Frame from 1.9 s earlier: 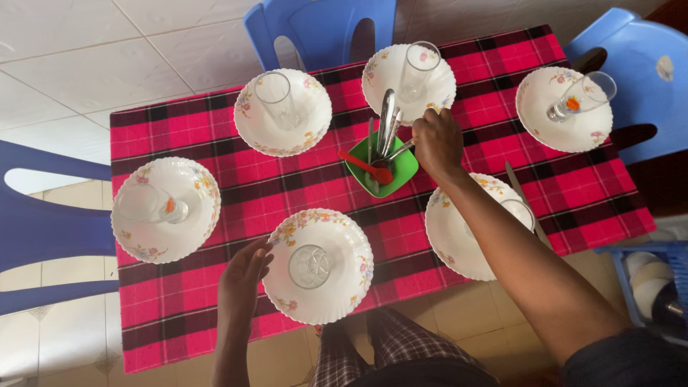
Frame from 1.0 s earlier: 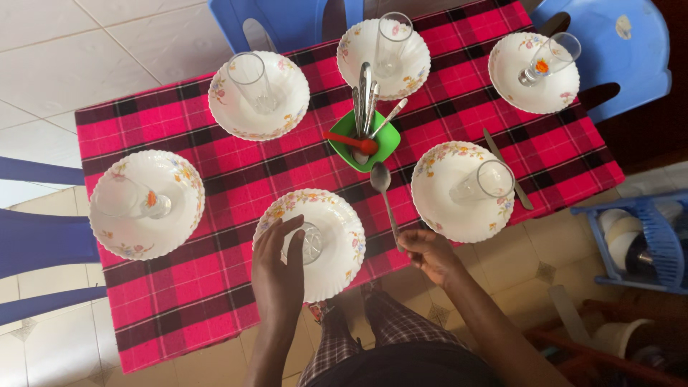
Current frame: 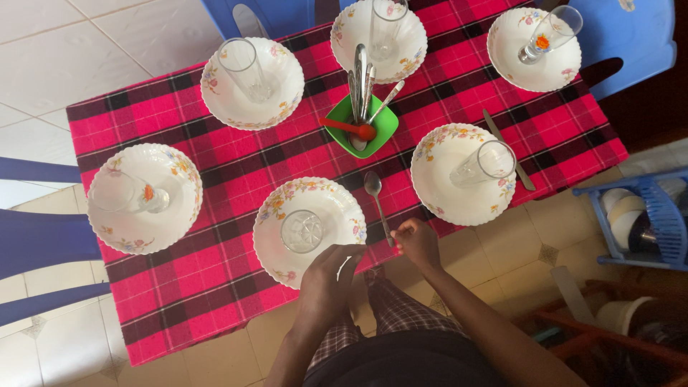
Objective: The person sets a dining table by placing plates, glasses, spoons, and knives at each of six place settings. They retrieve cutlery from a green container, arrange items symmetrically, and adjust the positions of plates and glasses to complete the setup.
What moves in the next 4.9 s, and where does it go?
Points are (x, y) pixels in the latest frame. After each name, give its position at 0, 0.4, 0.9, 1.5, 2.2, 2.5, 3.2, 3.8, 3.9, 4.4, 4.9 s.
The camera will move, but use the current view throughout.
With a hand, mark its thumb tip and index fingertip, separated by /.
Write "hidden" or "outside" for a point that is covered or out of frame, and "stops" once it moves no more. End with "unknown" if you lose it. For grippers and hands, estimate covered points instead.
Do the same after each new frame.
metal spoon: (383, 105) (383, 105) (383, 105) (383, 105) (383, 105) (383, 105) (397, 87) (300, 179) (293, 191) (204, 253) (178, 287)
left hand: (356, 260)/(360, 249) (357, 256)/(361, 245) (349, 253)/(352, 241) (347, 253)/(351, 240) (345, 239)/(348, 226) (338, 229)/(343, 215) (340, 224)/(338, 211) (324, 201)/(329, 187) (306, 216)/(312, 204) (203, 287)/(221, 276) (163, 321)/(177, 315)
right hand: (391, 232)/(397, 233) (381, 231)/(392, 226) (384, 232)/(391, 232) (383, 235)/(389, 231) (385, 209)/(391, 207) (409, 106)/(413, 81) (408, 72)/(404, 68) (362, 207)/(357, 201) (330, 238)/(328, 236) (231, 302)/(231, 309) (218, 253)/(216, 256)

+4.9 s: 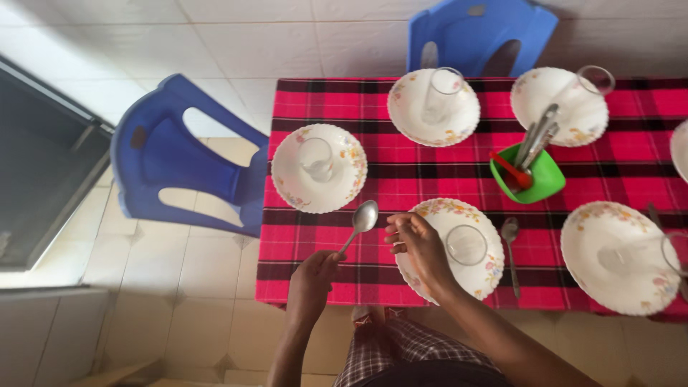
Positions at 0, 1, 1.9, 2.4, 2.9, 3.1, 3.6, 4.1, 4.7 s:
metal spoon: (353, 235) (329, 230) (321, 231) (321, 231) (321, 233) (322, 233) (315, 221) stops
left hand: (336, 256)/(340, 257) (304, 229)/(304, 229) (294, 223)/(298, 217) (292, 221)/(295, 214) (271, 224)/(273, 214) (274, 224)/(274, 215) (265, 217)/(266, 204) (359, 185)/(365, 185) (391, 141)/(394, 147)
right hand: (400, 221)/(390, 223) (328, 241)/(330, 241) (328, 254)/(329, 254) (331, 255)/(336, 251) (330, 258)/(338, 252) (332, 259)/(339, 253) (331, 258)/(337, 255) (360, 207)/(360, 200) (526, 116)/(518, 117)

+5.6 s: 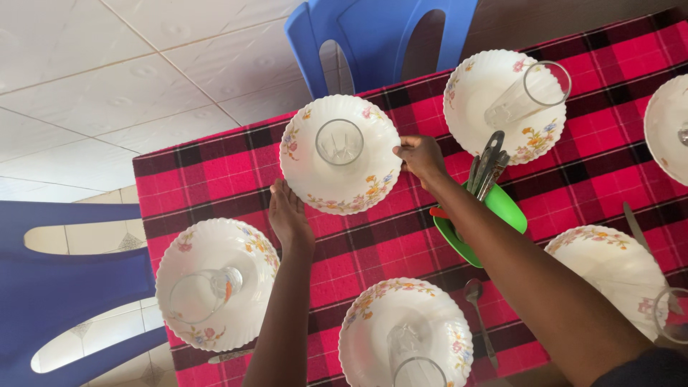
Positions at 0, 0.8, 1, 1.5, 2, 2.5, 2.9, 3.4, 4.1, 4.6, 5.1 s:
metal spoon: hidden hidden hidden (492, 179) (495, 188) (501, 195) (536, 198) (528, 233) (430, 186) (423, 161) (419, 138)
left hand: (273, 189)/(281, 179) (302, 238)/(300, 221) (313, 261)/(316, 241) (373, 287)/(378, 262) (377, 292)/(383, 270) (412, 275)/(418, 256) (429, 270)/(431, 253) (511, 249)/(502, 225) (439, 192)/(437, 186) (431, 168)/(428, 160) (413, 148)/(410, 141)
right hand: (393, 149)/(391, 144) (502, 126)/(496, 118) (537, 157)/(530, 151) (498, 157)/(513, 145) (509, 154)/(513, 147) (507, 166)/(514, 159) (554, 175)/(559, 164) (558, 160)/(546, 149) (456, 168)/(454, 165) (435, 165)/(434, 159) (420, 154)/(421, 146)

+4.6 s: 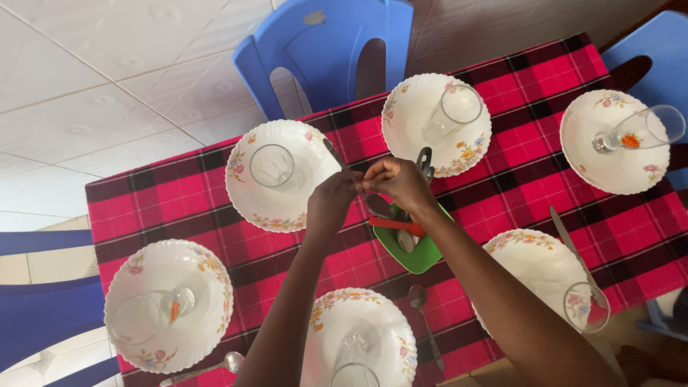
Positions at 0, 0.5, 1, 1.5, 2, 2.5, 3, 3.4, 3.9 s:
metal spoon: (356, 180) (355, 158) (349, 161) (351, 161) (353, 152) stops
metal spoon: hidden hidden hidden hidden hidden (423, 197) (487, 234) outside (523, 373)
left hand: (361, 186)/(361, 179) (348, 168)/(347, 161) (337, 188)/(337, 182) (342, 191)/(341, 186) (344, 201)/(344, 194) (354, 233)/(356, 221) (394, 291)/(392, 266) outside/(486, 383) (538, 376)/(533, 358)
right hand: (366, 183)/(367, 177) (359, 173)/(359, 165) (356, 171)/(356, 166) (363, 165)/(362, 165) (385, 165)/(386, 156) (425, 177)/(430, 164) (490, 215)/(499, 206) outside/(502, 371) outside/(642, 373)

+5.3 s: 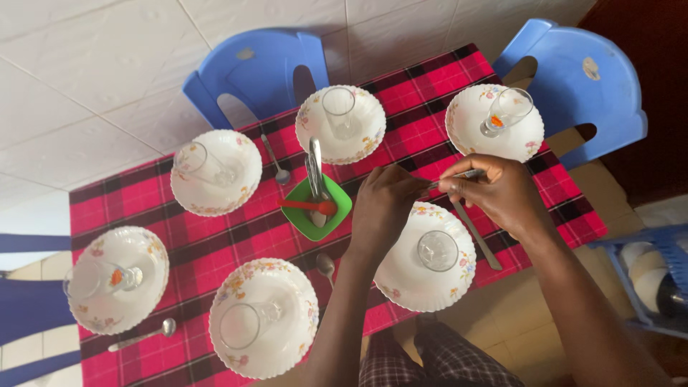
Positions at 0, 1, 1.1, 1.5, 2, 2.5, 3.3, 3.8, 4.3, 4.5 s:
metal spoon: (330, 279) (330, 279) (330, 279) (330, 279) (334, 283) (339, 287) (340, 287) (346, 290) (315, 336) (301, 362)
metal spoon: (439, 183) (476, 125) (499, 120) (500, 157) (475, 147) (387, 244) (397, 291) (395, 295) (361, 299) (352, 296)
left hand: (421, 195)/(427, 186) (482, 138)/(479, 132) (485, 142)/(485, 137) (495, 159)/(496, 158) (389, 249)/(384, 246) (370, 322)/(352, 318) (354, 315)/(343, 324) (357, 318)/(352, 317) outside/(313, 386) outside
right hand: (444, 183)/(444, 182) (509, 122)/(497, 119) (529, 111)/(530, 79) (514, 160)/(508, 156) (502, 163)/(488, 168) (398, 277)/(385, 273) (409, 316)/(400, 310) (405, 319)/(396, 315) (363, 324)/(364, 313) (355, 319)/(357, 312)

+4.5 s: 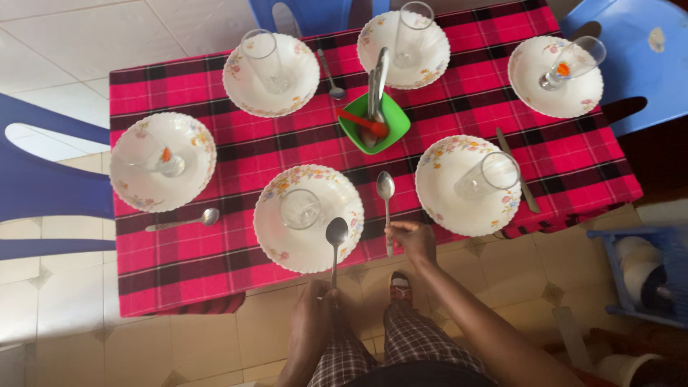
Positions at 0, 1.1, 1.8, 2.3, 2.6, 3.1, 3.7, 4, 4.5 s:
metal spoon: (335, 256) (335, 251) (337, 253) (338, 251) (339, 251) (337, 252) (342, 247) (350, 247) (347, 252)
metal spoon: (387, 211) (373, 212) (375, 211) (372, 212) (368, 211) (371, 209) (371, 217) (397, 215) (405, 208)
right hand: (387, 231)/(388, 227) (372, 230)/(383, 234) (376, 229)/(382, 226) (373, 237)/(387, 234) (376, 235)/(379, 236) (384, 234)/(391, 227) (390, 241)/(392, 235) (411, 244)/(413, 239) (415, 239)/(421, 237)

